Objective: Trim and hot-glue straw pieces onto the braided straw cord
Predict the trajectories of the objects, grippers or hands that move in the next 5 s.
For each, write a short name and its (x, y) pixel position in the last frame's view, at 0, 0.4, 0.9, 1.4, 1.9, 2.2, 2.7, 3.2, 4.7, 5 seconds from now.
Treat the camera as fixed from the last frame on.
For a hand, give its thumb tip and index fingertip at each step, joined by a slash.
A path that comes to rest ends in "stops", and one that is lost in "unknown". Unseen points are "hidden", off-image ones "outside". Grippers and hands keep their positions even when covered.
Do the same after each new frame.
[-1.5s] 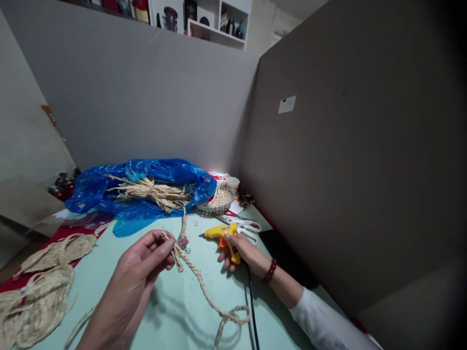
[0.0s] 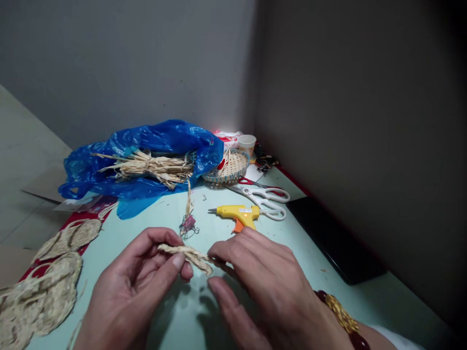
braided straw cord: (191, 256) (192, 258) (197, 256) (200, 264) (214, 259) (223, 258) (221, 258) (218, 259) (232, 305) (233, 304)
left hand: (185, 246)/(177, 243) (187, 249)/(185, 240) (193, 249)/(199, 249) (198, 256)/(205, 265) (209, 272)/(222, 260) (213, 270)/(229, 257) (206, 264)/(214, 253) (178, 275)/(199, 244) (235, 279)/(241, 307) (241, 279)/(240, 309)
right hand: (216, 274)/(212, 268) (213, 272)/(206, 273) (216, 269)/(205, 272) (213, 272)/(205, 278) (226, 263)/(224, 269) (235, 255)/(221, 228) (250, 243)/(230, 258) (231, 262)/(232, 259) (241, 262)/(227, 238) (237, 265)/(222, 241)

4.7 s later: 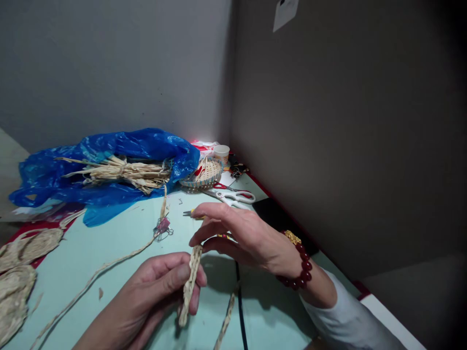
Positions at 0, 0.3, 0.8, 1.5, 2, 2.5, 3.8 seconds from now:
yellow hot glue gun: (196, 214) (196, 214) (196, 214) (196, 214) (196, 214) (196, 214) (216, 217)
braided straw cord: (192, 277) (193, 277) (179, 280) (170, 258) (138, 241) (134, 225) (122, 235)
left hand: (197, 260)/(202, 282) (202, 259)/(200, 284) (196, 248)/(196, 262) (183, 240)/(183, 253) (145, 221)/(150, 213) (129, 223)/(133, 215) (115, 227)/(127, 228)
right hand: (202, 245)/(189, 223) (199, 248)/(185, 227) (197, 249)/(176, 231) (203, 214)/(206, 226) (194, 219)/(208, 222) (154, 160)/(162, 171) (219, 230)/(226, 231)

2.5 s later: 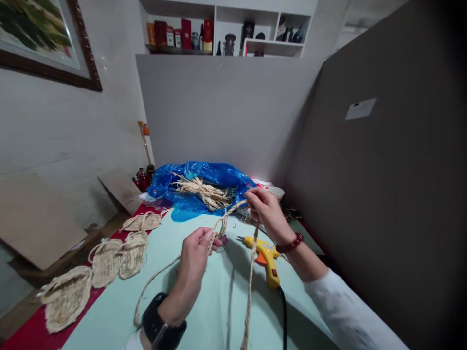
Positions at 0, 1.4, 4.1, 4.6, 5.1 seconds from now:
braided straw cord: (215, 231) (211, 235) (223, 243) (223, 244) (220, 247)
left hand: (213, 229)/(211, 224) (213, 228)/(210, 232) (216, 244)/(215, 244) (219, 245)/(216, 245) (218, 242)/(212, 241)
right hand: (242, 193)/(241, 200) (269, 266)/(275, 270) unknown

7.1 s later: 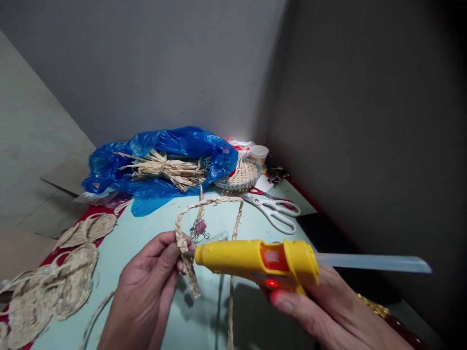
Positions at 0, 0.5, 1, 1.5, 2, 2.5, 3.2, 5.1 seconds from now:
yellow hot glue gun: (261, 262) (263, 265) (264, 267) (264, 270) (264, 269) (257, 262) (260, 267) (270, 232)
braided straw cord: (187, 261) (185, 259) (184, 257) (182, 258) (185, 260) (185, 263) (184, 258) (178, 252)
left hand: (187, 238)/(183, 235) (187, 235)/(182, 237) (186, 236)/(181, 240) (181, 234)/(180, 236) (185, 236)/(181, 240) (191, 241)/(185, 232) (181, 236)/(182, 238) (178, 231)/(178, 230)
right hand: (267, 283)/(240, 278) (267, 283)/(244, 283) (266, 290)/(240, 280) (268, 300)/(248, 283) (268, 292)/(249, 290) (267, 289)/(263, 307) (269, 293)/(257, 297) (281, 239)/(262, 278)

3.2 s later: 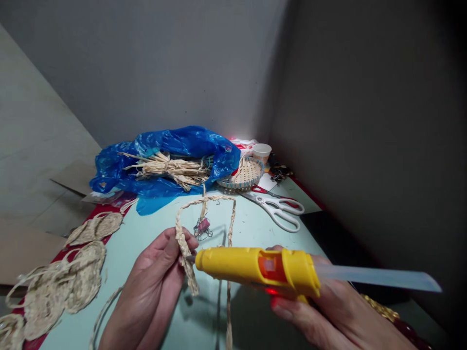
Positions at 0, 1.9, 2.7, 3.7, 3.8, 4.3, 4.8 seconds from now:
yellow hot glue gun: (261, 269) (271, 234) (252, 222) (252, 227) stops
braided straw cord: (186, 258) (181, 252) (179, 261) (212, 300) (209, 296) (204, 287) (203, 285)
left hand: (183, 236)/(184, 238) (180, 231)/(180, 230) (176, 246)/(177, 241) (218, 277)/(215, 274) (214, 269)/(210, 264) (206, 262)/(197, 254) (203, 259)/(196, 247)
right hand: (270, 296)/(258, 299) (282, 242)/(262, 280) (248, 221)/(239, 235) (229, 265)/(225, 269) (232, 262)/(225, 268) (228, 274)/(222, 284) (220, 278)/(215, 281)

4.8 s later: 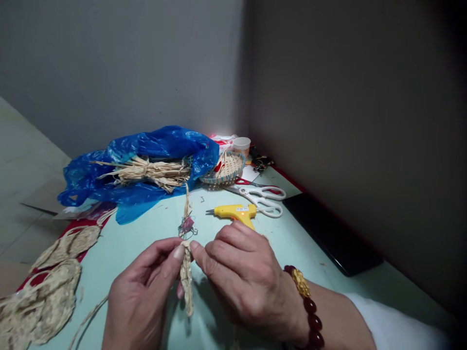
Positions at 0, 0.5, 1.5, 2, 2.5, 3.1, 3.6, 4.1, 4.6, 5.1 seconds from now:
braided straw cord: (186, 275) (193, 273) (185, 262) (186, 256) (186, 262) (192, 262) (191, 264) (188, 265) (192, 273) (189, 265)
left hand: (185, 249)/(180, 241) (186, 250)/(183, 247) (181, 243)/(174, 249) (179, 240)/(182, 238) (186, 242)/(173, 276) (190, 243)/(194, 264) (191, 247)/(193, 273) (182, 245)/(187, 264) (178, 253)/(184, 273) (179, 247)/(189, 258)
right hand: (200, 260)/(200, 268) (196, 277)/(190, 257) (190, 275)/(185, 265) (199, 264)/(191, 261) (197, 267)/(186, 268) (198, 263)/(187, 260) (196, 269)/(196, 272) (197, 263)/(188, 249) (207, 289)/(200, 282) (200, 271)/(189, 260)

